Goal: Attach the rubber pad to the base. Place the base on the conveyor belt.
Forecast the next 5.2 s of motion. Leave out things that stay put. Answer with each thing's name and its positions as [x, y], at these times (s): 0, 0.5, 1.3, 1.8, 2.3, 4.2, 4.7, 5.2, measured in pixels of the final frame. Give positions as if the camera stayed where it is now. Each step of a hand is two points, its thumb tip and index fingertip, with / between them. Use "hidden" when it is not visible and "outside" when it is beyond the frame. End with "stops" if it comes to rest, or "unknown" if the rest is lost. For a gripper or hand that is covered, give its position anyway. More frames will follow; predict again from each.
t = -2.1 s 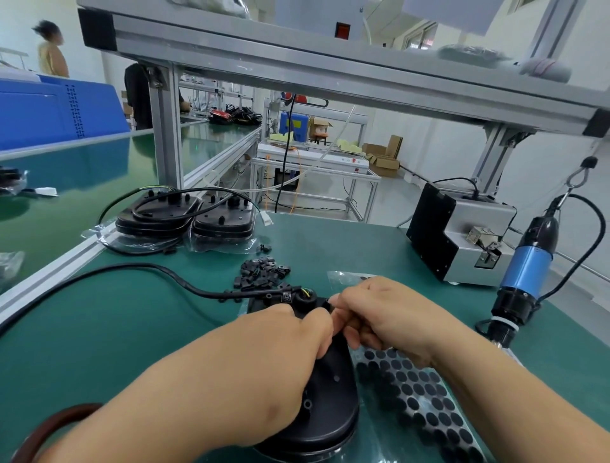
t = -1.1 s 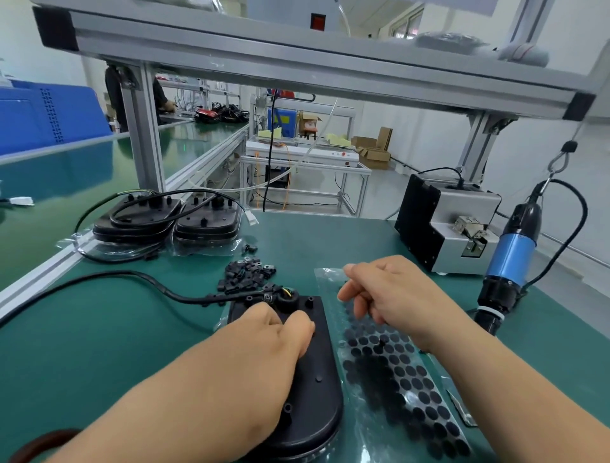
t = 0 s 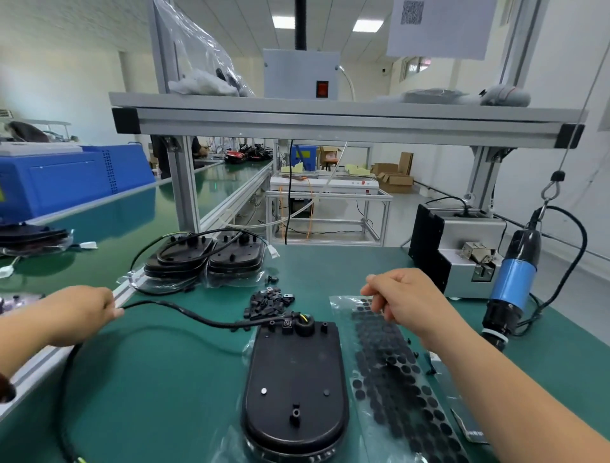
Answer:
black oval base with cable: [295, 384] [295, 384] [292, 395] [307, 379] [304, 370] hidden hidden hidden
left hand: [117, 307]/[99, 317] [95, 281]/[117, 266] [187, 370]/[168, 375] [243, 339]/[260, 349] [226, 352]/[209, 326] unknown
right hand: [367, 277]/[362, 298] [226, 330]/[216, 318] [304, 237]/[280, 265] [313, 304]/[305, 298] [315, 325]/[306, 324] unknown

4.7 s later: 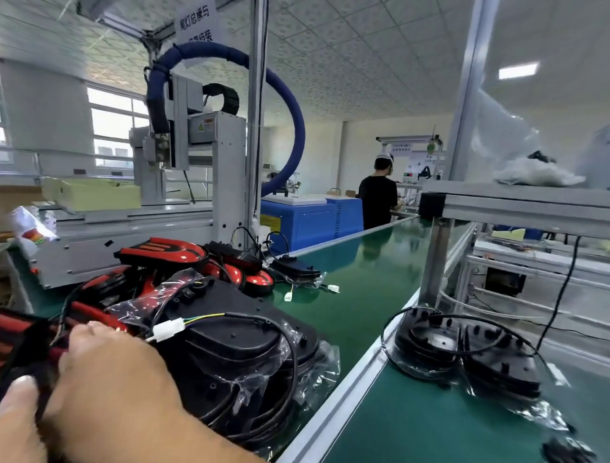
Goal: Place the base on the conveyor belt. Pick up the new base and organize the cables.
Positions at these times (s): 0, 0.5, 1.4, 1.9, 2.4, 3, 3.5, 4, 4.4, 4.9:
black oval base with cable: [500, 358] [500, 358] [513, 370] [501, 357] outside outside outside stops

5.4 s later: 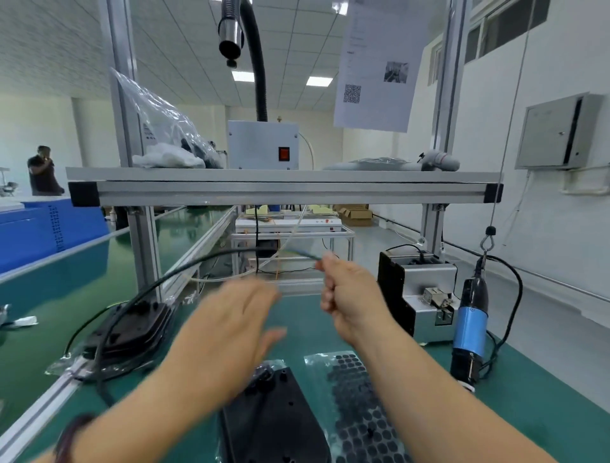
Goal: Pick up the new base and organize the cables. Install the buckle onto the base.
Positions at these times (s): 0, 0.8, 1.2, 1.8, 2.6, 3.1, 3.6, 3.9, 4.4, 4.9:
black oval base with cable: [272, 420] [273, 437] [275, 454] [269, 429] [276, 432] [279, 459] [279, 459] [279, 459] [279, 459] outside
small black plastic buckle: hidden hidden hidden hidden hidden [234, 327] [247, 352] [245, 359] [237, 361] [260, 388]
left hand: [281, 329]/[273, 299] [248, 364]/[250, 372] [254, 416]/[265, 403] [256, 407]/[269, 374] [254, 403]/[264, 392] [241, 383]/[251, 378] [249, 360]/[249, 369] [242, 362]/[248, 362] [236, 361]/[249, 340] [257, 413]/[261, 401]
right hand: [323, 253]/[314, 267] [281, 334]/[271, 353] [305, 320]/[300, 339] [255, 318]/[251, 320] [232, 345]/[240, 340] [228, 320]/[228, 319] [242, 340]/[242, 342] [243, 355]/[242, 355] [236, 360]/[235, 349] [253, 384]/[257, 388]

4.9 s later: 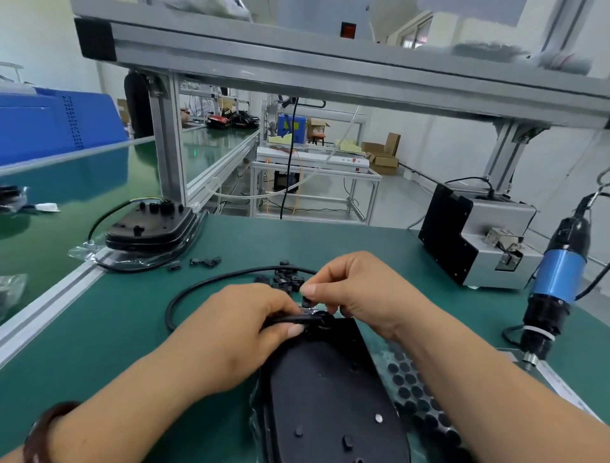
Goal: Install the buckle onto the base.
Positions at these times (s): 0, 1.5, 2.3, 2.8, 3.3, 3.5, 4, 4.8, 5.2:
black oval base with cable: [329, 396] [330, 402] [332, 404] [331, 400] [321, 395] [320, 388] [324, 394] stops
small black plastic buckle: [308, 302] [306, 307] [308, 309] [302, 312] [305, 318] [309, 319] [308, 319] [307, 323] [311, 324]
left hand: [305, 326]/[308, 315] [299, 314]/[297, 316] [300, 322]/[303, 318] [296, 310]/[296, 315] [296, 318]/[304, 311] [297, 325]/[315, 313] [304, 303]/[303, 319] [313, 309]/[309, 324] [310, 314]/[321, 305]
right hand: [298, 296]/[306, 300] [302, 296]/[307, 305] [307, 299]/[311, 304] [299, 302]/[306, 307] [410, 196]/[409, 199] [443, 256]/[444, 261] [437, 325]/[433, 337] [423, 326]/[424, 334] [433, 321]/[426, 323]

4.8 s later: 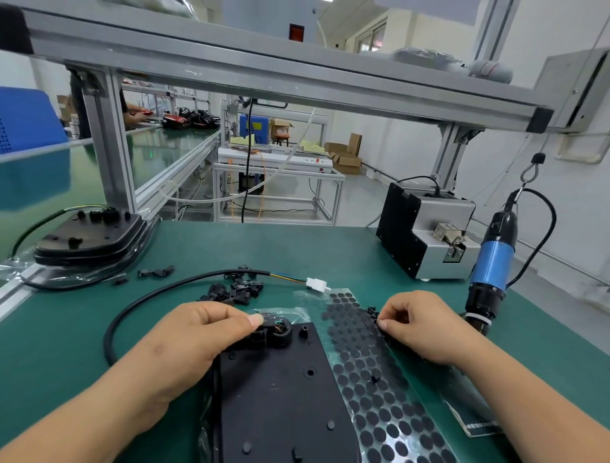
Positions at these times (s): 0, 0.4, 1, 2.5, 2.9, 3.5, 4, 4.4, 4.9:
black oval base with cable: [283, 401] [283, 401] [282, 404] [284, 413] [284, 414] [288, 429] [287, 424] [288, 419] [291, 425]
small black plastic buckle: [259, 329] [261, 331] [260, 320] [254, 312] [253, 327] [263, 334] [258, 333] stops
small black screw: hidden [384, 315] [260, 307] hidden hidden [265, 327] [260, 329] [257, 324] [261, 324]
left hand: [264, 314]/[262, 330] [258, 321]/[272, 311] [272, 332]/[262, 309] [249, 311]/[259, 305] [252, 317]/[258, 318] [260, 341]/[260, 333] [257, 337]/[260, 335] [247, 327]/[255, 330] [258, 357]/[260, 323]
right hand: [379, 320]/[380, 328] [387, 315]/[381, 317] [258, 304]/[253, 309] [256, 325]/[257, 321] [256, 327]/[252, 332] [264, 327]/[265, 316] [262, 340]/[267, 335] [267, 324]/[272, 329] [268, 324]/[276, 332]

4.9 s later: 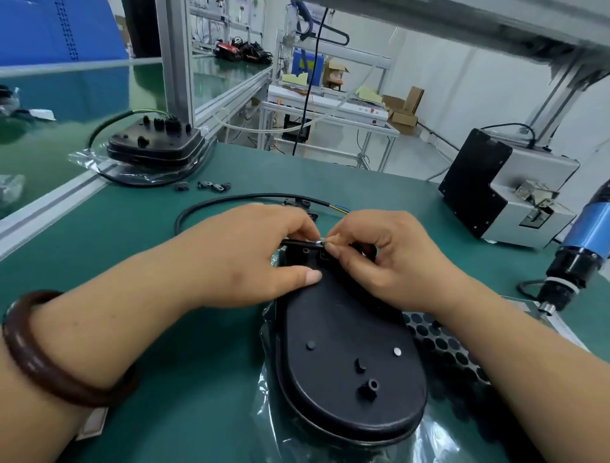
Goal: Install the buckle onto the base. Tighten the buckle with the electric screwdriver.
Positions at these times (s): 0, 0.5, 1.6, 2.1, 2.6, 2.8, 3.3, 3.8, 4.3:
black oval base with cable: [348, 339] [348, 341] [352, 344] [339, 326] [344, 324] [347, 326] [347, 323] [339, 297] [339, 281]
small black plastic buckle: [320, 245] [316, 248] [322, 251] [334, 249] [334, 248] [333, 248] [332, 246] [329, 246] [326, 239]
blue and black electric screwdriver: [591, 229] [591, 229] [591, 229] [591, 229] [598, 225] outside [581, 80] [450, 57] [424, 44]
left hand: [322, 270]/[324, 241] [322, 277]/[320, 246] [325, 254]/[333, 234] [338, 257]/[343, 232] [337, 256]/[333, 248] [338, 251]/[335, 241] [338, 250]/[339, 244] [340, 254]/[342, 246] [346, 252]/[354, 240]
right hand: [332, 243]/[338, 254] [331, 243]/[338, 255] [334, 253]/[338, 257] [355, 252]/[344, 236] [551, 211]/[551, 233] [583, 195]/[586, 213] [587, 17]/[549, 58] [401, 58]/[418, 56] [382, 53]/[396, 50]

